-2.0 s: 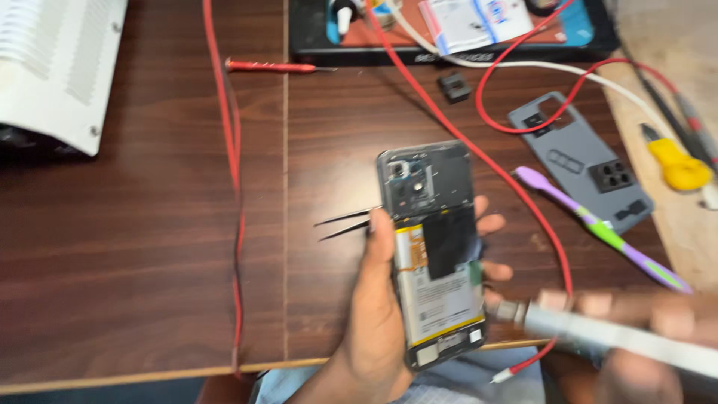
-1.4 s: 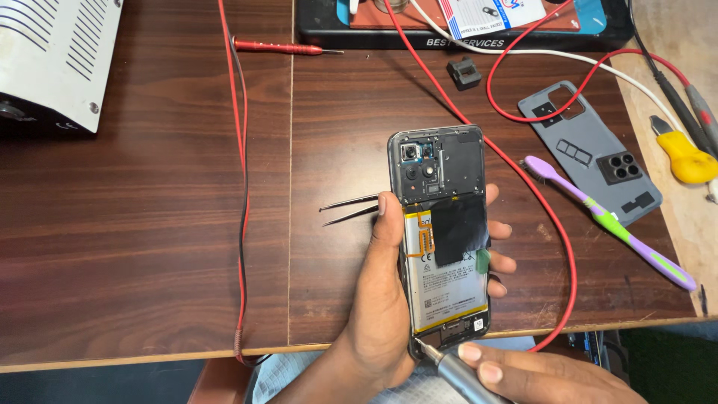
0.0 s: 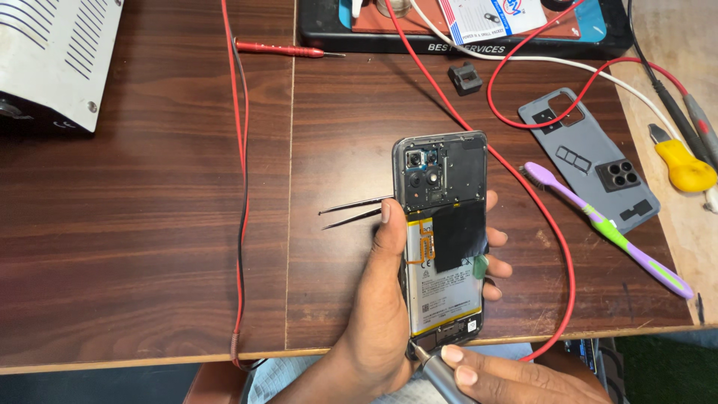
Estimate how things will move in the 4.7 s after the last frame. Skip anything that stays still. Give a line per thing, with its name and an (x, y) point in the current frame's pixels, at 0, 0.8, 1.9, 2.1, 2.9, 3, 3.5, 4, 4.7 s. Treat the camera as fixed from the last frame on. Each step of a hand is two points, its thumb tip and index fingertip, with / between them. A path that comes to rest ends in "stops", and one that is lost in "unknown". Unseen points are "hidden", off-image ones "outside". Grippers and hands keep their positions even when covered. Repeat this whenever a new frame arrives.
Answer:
opened smartphone with exposed battery: (441, 242) (426, 246) (427, 258) (432, 253) (441, 257) (441, 258) (440, 257) (444, 260) (422, 243)
silver electric screwdriver: (445, 382) (613, 357) outside outside outside outside outside outside (532, 398)
left hand: (376, 203)/(484, 202) (361, 208)/(471, 207) (358, 214)/(471, 216) (362, 211)/(480, 218) (370, 211)/(489, 211) (371, 212)/(490, 210) (371, 212)/(485, 211) (374, 215)/(487, 211) (349, 198)/(472, 187)
right hand: (485, 395)/(468, 372) (559, 331)/(565, 303) (672, 125)/(691, 107) outside (614, 244)/(618, 228) (614, 249)/(618, 233) (593, 259)/(616, 241) (593, 264)/(619, 245) outside/(585, 402)

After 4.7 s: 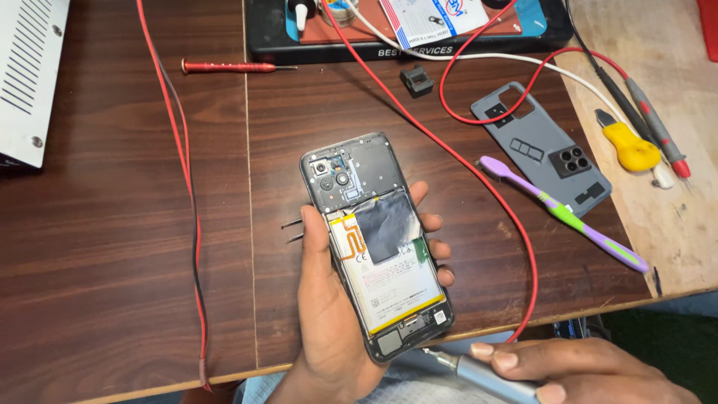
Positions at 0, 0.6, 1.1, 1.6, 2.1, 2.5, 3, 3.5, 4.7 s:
opened smartphone with exposed battery: (376, 245) (371, 247) (372, 240) (374, 240) (377, 237) (377, 237) (372, 245) (375, 246) (395, 244)
silver electric screwdriver: (499, 383) (475, 380) (452, 372) (454, 369) (435, 356) outside (656, 62) (703, 73) (640, 190)
left hand: (299, 208)/(420, 186) (296, 211)/(414, 191) (304, 210)/(412, 188) (308, 207)/(416, 185) (308, 207)/(416, 185) (303, 210)/(416, 194) (299, 211)/(413, 196) (300, 211)/(414, 197) (324, 213)/(431, 195)
right hand: (566, 398)/(546, 381) (523, 403)/(519, 380) (463, 388)/(491, 365) (465, 383)/(487, 359) (484, 378)/(479, 365) (610, 147)/(629, 128) (550, 94)/(559, 79) (585, 95)/(597, 76) (550, 199)/(557, 179)

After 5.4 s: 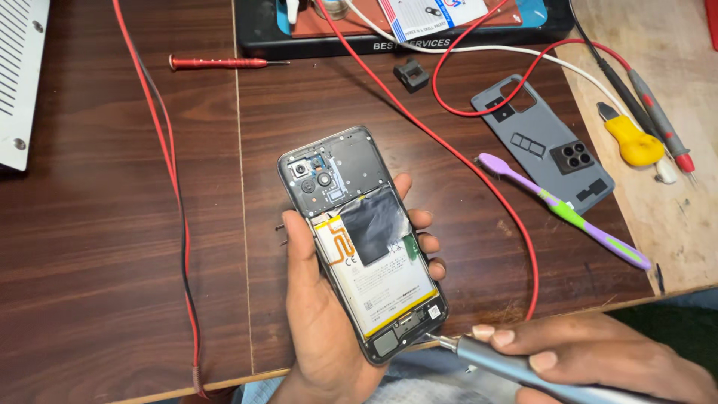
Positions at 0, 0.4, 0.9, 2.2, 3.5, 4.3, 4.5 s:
silver electric screwdriver: (550, 379) (540, 387) (511, 385) (502, 370) (595, 145) (696, 146) outside
square camera lens cover: (572, 156) (572, 156) (572, 156) (572, 156) (572, 156) (606, 173) (641, 166)
left hand: (282, 218)/(398, 182) (281, 222)/(398, 184) (282, 223)/(397, 186) (283, 222)/(396, 185) (297, 217)/(403, 190) (300, 218)/(406, 199) (300, 219)/(405, 197)
right hand: (536, 376)/(525, 349) (501, 389)/(515, 352) (468, 374)/(488, 349) (462, 364)/(485, 340) (574, 192)/(580, 172) (605, 181)/(621, 169) (649, 173)/(664, 163)

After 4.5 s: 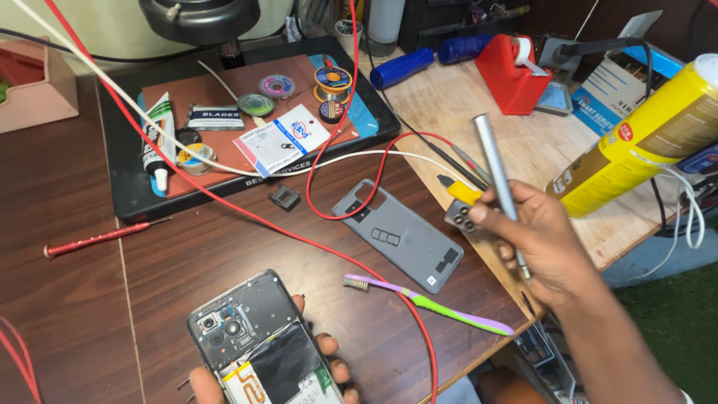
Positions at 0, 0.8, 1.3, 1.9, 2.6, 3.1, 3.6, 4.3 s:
opened smartphone with exposed battery: (269, 361) outside (265, 402) (277, 387) (280, 397) (280, 390) (269, 391) outside
silver electric screwdriver: (501, 193) (458, 234) (435, 226) stops
square camera lens cover: (462, 217) (393, 363) (393, 363) (394, 347) (381, 321) (368, 305) (367, 320) (367, 320)
gray phone back panel: (398, 236) (398, 236) (392, 219) (416, 211) stops
left hand: (192, 361)/(293, 301) outside/(250, 341) outside/(263, 329) (202, 389)/(272, 316) (206, 388)/(285, 326) (205, 387)/(285, 327) (196, 393)/(277, 327) (163, 403)/(249, 337)
right hand: (474, 218)/(482, 206) (460, 251)/(465, 221) (416, 262)/(407, 232) (388, 371)/(390, 314) (395, 327)/(383, 297) (364, 312)/(344, 295) (216, 230)/(175, 219) (358, 320)/(324, 309)

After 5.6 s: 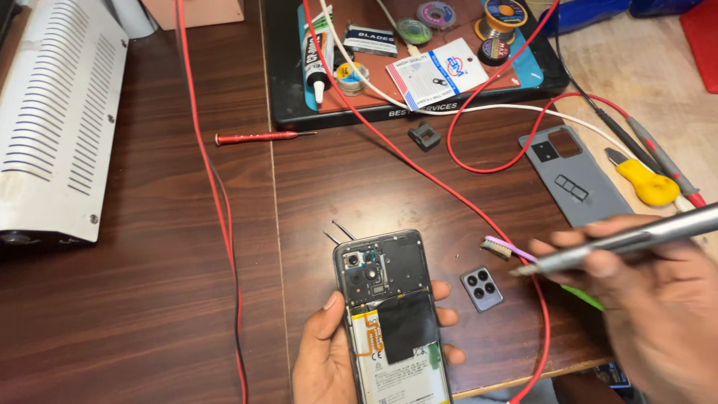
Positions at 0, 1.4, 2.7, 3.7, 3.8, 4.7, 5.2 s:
opened smartphone with exposed battery: (393, 325) (400, 338) (399, 337) (401, 339) (401, 340) (411, 342) (410, 345)
silver electric screwdriver: (628, 241) (549, 240) (537, 246) (543, 262) (536, 272) (473, 376) (470, 388)
left hand: (332, 296)/(410, 264) (334, 291)/(422, 272) (337, 288)/(422, 266) (334, 289)/(423, 268) (335, 292)/(422, 271) (347, 300)/(432, 288) (347, 299)/(435, 285)
right hand: (602, 262)/(598, 238) (508, 260)/(519, 223) (486, 260)/(503, 227) (490, 268)/(512, 238) (490, 272)/(518, 241) (457, 298)/(502, 275) (455, 299)/(502, 279)

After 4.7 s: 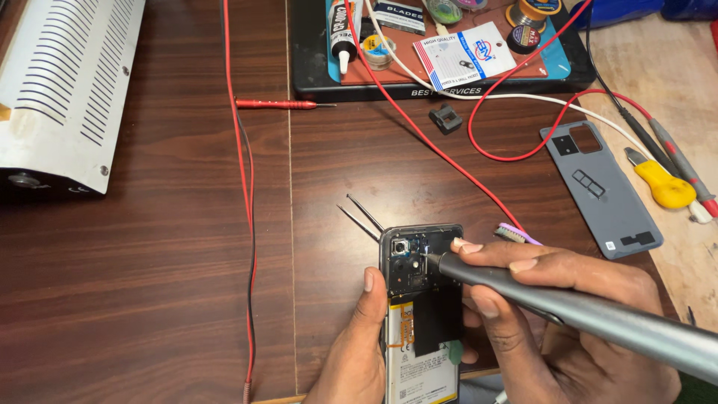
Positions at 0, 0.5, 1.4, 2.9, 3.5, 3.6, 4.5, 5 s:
opened smartphone with exposed battery: (423, 320) (423, 322) (412, 320) (423, 324) (431, 329) (428, 337) (437, 346) (508, 388)
silver electric screwdriver: (583, 311) (583, 317) (712, 162) (616, 165) stops
square camera lens cover: (495, 282) (495, 282) (495, 282) (499, 275) (476, 283) (441, 278) (428, 282) (506, 340)
left hand: (362, 274)/(447, 270) (364, 272)/(450, 266) (346, 265)/(440, 259) (416, 315)/(452, 263) (352, 281)/(455, 272) (361, 279)/(453, 272) (414, 299)/(458, 275) (480, 344)/(531, 321)
right hand: (484, 275)/(534, 255) (482, 276)/(534, 258) (654, 185)/(685, 164) (521, 299)/(501, 245) (462, 298)/(473, 226) (437, 303)/(443, 237) (428, 308)/(434, 238) (503, 326)/(483, 301)

